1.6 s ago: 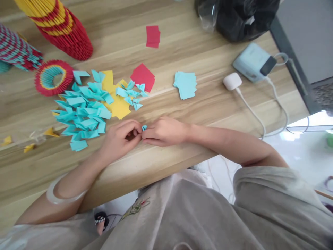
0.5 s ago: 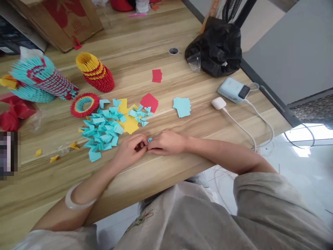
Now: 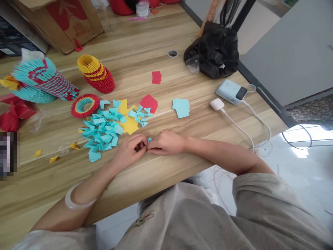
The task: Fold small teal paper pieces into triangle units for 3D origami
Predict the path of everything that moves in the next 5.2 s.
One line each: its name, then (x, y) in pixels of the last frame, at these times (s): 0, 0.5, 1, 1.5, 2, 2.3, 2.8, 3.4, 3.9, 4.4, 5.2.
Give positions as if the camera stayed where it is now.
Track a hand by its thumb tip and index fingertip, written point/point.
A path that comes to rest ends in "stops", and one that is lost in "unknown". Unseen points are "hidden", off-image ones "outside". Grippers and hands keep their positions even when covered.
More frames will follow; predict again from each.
small folded teal paper piece: (149, 140) (149, 140) (149, 139) (150, 139) (150, 141) (150, 142) (150, 141) (144, 135) (146, 137) (148, 142) (144, 140)
left hand: (146, 145)/(146, 147) (146, 145)/(146, 147) (146, 145)/(146, 147) (145, 145)/(146, 147) (146, 146)/(146, 148) (145, 146)/(146, 148) (145, 145)/(146, 148) (145, 140)/(143, 141) (146, 141)/(143, 139) (143, 141)/(146, 143) (143, 138)/(139, 139)
right hand: (148, 151)/(151, 150) (148, 151)/(150, 151) (148, 151)/(150, 151) (148, 151)/(150, 151) (149, 152)/(153, 151) (149, 153)/(154, 152) (149, 152)/(153, 152) (148, 148)/(152, 149) (149, 139)/(147, 137) (150, 139)/(147, 139) (151, 138)/(144, 138)

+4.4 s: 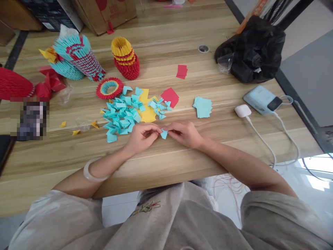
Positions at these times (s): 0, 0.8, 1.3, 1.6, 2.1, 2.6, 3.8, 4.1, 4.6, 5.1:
left hand: (160, 132)/(162, 134) (161, 129)/(157, 129) (163, 131)/(158, 130) (164, 132)/(158, 130) (164, 132)/(160, 131) stops

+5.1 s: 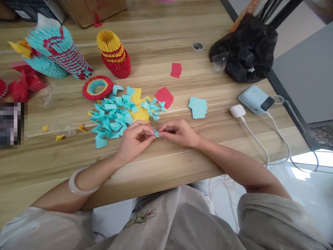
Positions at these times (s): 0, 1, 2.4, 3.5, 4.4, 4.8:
small folded teal paper piece: (156, 133) (157, 133) (160, 135) (160, 136) (160, 139) (156, 138)
left hand: (156, 136)/(154, 135) (158, 135)/(155, 134) (164, 141)/(157, 135) (166, 141)/(159, 137) (162, 140)/(158, 138) (159, 141)/(156, 141)
right hand: (159, 135)/(159, 136) (162, 134)/(158, 134) (160, 139)/(161, 136) (162, 139)/(163, 137) (159, 143)/(164, 140) (158, 141)/(165, 144)

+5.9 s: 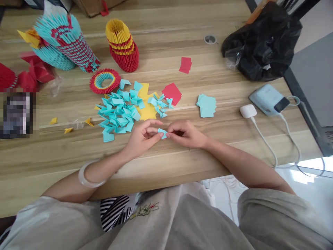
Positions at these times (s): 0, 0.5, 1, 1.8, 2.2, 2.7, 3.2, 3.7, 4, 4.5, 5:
small folded teal paper piece: (163, 133) (163, 133) (165, 137) (166, 140) (166, 142) (165, 137) (161, 129) (164, 130) stops
left hand: (165, 135)/(163, 127) (169, 136)/(165, 133) (166, 136)/(167, 134) (166, 138)/(168, 137) (166, 139)/(168, 139) (163, 136)/(166, 138) (164, 132)/(164, 129) (166, 135)/(164, 132) (166, 136)/(164, 134) stops
right hand: (166, 135)/(171, 140) (166, 138)/(171, 141) (164, 135)/(169, 135) (165, 138)/(167, 137) (167, 139)/(169, 140) (166, 134)/(167, 135) (165, 134)/(164, 132) (166, 137)/(165, 137) (165, 138)/(166, 138) stops

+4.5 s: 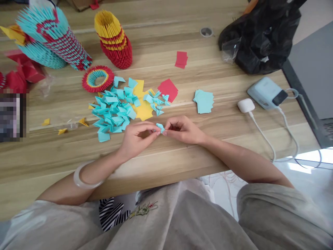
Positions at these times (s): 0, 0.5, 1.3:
right hand: (162, 134)/(168, 135) (163, 133)/(166, 135) (179, 111)/(178, 110)

